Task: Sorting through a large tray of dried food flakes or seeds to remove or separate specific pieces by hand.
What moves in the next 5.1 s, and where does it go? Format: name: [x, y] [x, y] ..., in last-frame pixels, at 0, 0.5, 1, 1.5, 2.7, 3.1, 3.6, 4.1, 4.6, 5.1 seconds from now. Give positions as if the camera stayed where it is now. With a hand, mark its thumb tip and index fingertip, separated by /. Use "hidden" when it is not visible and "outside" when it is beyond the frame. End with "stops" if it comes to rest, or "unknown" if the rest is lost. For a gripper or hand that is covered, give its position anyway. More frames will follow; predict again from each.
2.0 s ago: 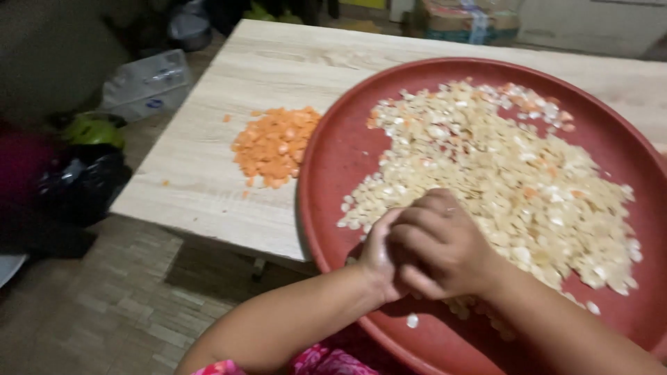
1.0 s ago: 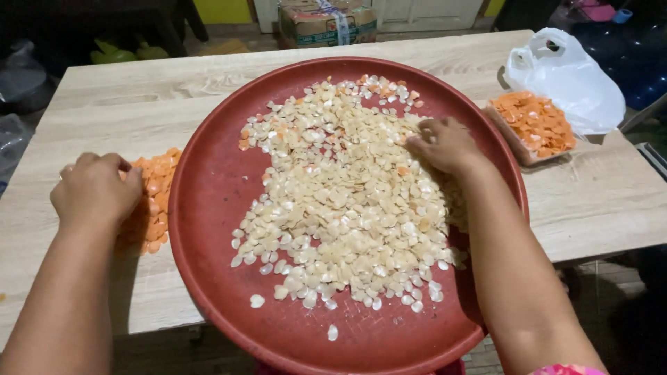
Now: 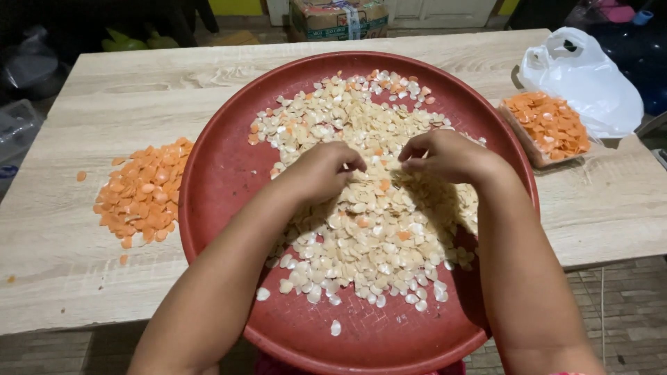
heap of pale dried flakes: [367, 193] [351, 187] [352, 181] [355, 188] [363, 198] [361, 195] stops
left hand: [349, 177]/[359, 172] [331, 198]/[333, 184] [361, 253]/[365, 197] [327, 293]/[338, 245] [322, 207]/[329, 179] [305, 187]/[309, 182] [284, 228]/[287, 224] [276, 243]/[280, 236] [278, 232]/[273, 229] [305, 212]/[313, 200]
right hand: [407, 168]/[403, 163] [388, 193]/[385, 189] [382, 241]/[370, 204] [452, 254]/[418, 219] [401, 197]/[397, 188] [398, 194]/[398, 187] [434, 156]/[420, 149] [397, 173]/[397, 170] [382, 206]/[378, 193] [408, 190]/[401, 176]

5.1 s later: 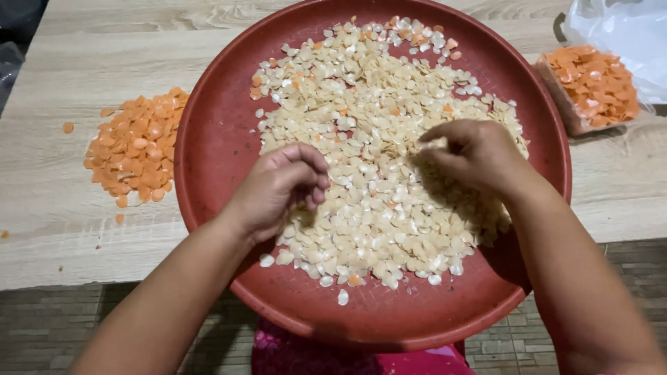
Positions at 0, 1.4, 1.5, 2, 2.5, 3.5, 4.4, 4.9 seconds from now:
left hand: [315, 178]/[323, 165] [342, 283]/[341, 283] [345, 290]/[344, 291] [351, 157]/[354, 147] [353, 165]/[355, 159] [355, 179]/[363, 170] [363, 195]/[369, 188] [353, 182]/[358, 173]
right hand: [428, 157]/[421, 141] [419, 202]/[406, 190] [429, 187]/[419, 181] [391, 183]/[379, 156] [428, 143]/[423, 129] [421, 190]/[419, 184] [406, 178]/[405, 164] [436, 139]/[421, 143]

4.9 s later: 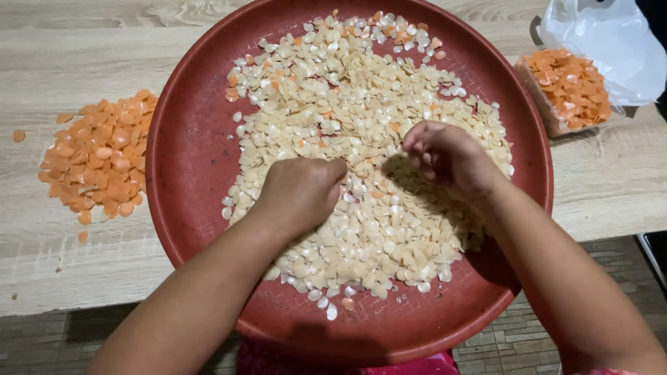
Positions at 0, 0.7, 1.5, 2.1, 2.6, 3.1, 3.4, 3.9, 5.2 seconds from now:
small handful of orange flakes: hidden hidden [390, 172] hidden hidden [412, 135] hidden hidden [388, 160]
left hand: [337, 186]/[343, 177] [343, 186]/[345, 181] [339, 162]/[356, 163] [336, 155]/[341, 166] [345, 173]/[349, 169] [344, 199]/[347, 195] [342, 200]/[343, 198] [341, 189]/[341, 186] [386, 200]/[385, 189]
right hand: [421, 141]/[405, 145] [389, 173]/[385, 168] [392, 174]/[392, 166] [427, 118]/[428, 107] [402, 137]/[400, 132] [415, 132]/[420, 130] [445, 128]/[428, 125] [388, 181]/[386, 173] [386, 160]/[387, 155]

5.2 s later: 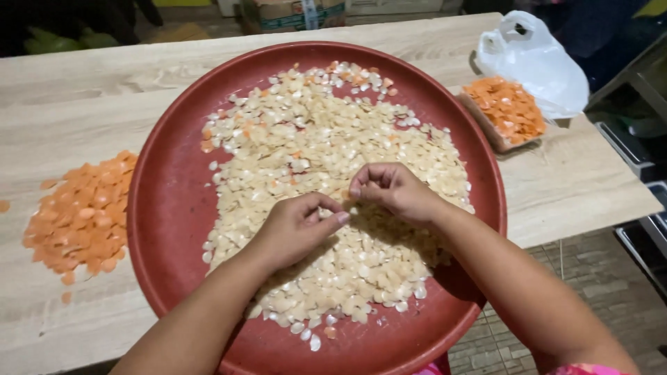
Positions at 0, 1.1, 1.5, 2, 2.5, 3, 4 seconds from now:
left hand: [348, 232]/[347, 222] [225, 156]/[244, 158] [231, 155]/[249, 162] [283, 182]/[287, 179] [289, 195]/[291, 189] [252, 162]/[253, 175] [310, 211]/[303, 197]
right hand: [347, 194]/[347, 190] [332, 187]/[329, 174] [291, 166]/[289, 153] [332, 177]/[328, 172] [319, 179]/[314, 169] [305, 186]/[295, 179] [336, 130]/[331, 137]

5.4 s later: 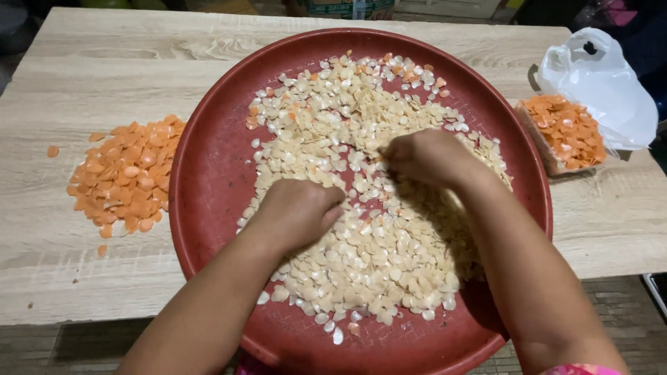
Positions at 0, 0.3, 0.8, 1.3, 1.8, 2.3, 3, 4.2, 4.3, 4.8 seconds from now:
left hand: [339, 213]/[342, 204] [322, 200]/[322, 199] [335, 199]/[338, 192] [312, 185]/[307, 177] [330, 195]/[325, 195] [331, 191]/[326, 192] [335, 188]/[330, 190] [333, 188]/[333, 186] [334, 190]/[335, 188] [272, 120]/[271, 114]
right hand: [391, 172]/[389, 161] [412, 152]/[408, 140] [378, 163]/[372, 154] [388, 162]/[384, 153] [457, 88]/[455, 95] [365, 167]/[366, 159] [372, 166]/[368, 154] [372, 181]/[360, 172] [373, 182]/[363, 175] [396, 128]/[386, 128]

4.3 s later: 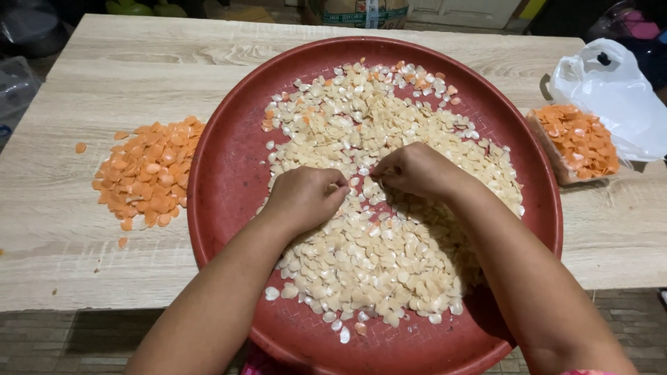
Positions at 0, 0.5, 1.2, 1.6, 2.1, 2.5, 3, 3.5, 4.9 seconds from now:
left hand: [345, 191]/[346, 190] [287, 122]/[286, 117] [273, 126]/[262, 126] [258, 110]/[256, 118] [266, 112]/[268, 114] [262, 123]/[263, 128] [259, 118]/[254, 110] [248, 113]/[239, 119] [236, 98]/[237, 97]
right hand: [384, 185]/[374, 178] [408, 133]/[398, 133] [487, 83]/[469, 97] [494, 81]/[486, 94] [497, 82]/[488, 95] [498, 82]/[490, 94] [493, 79]/[478, 91] [480, 83]/[466, 96] [416, 144]/[416, 133]

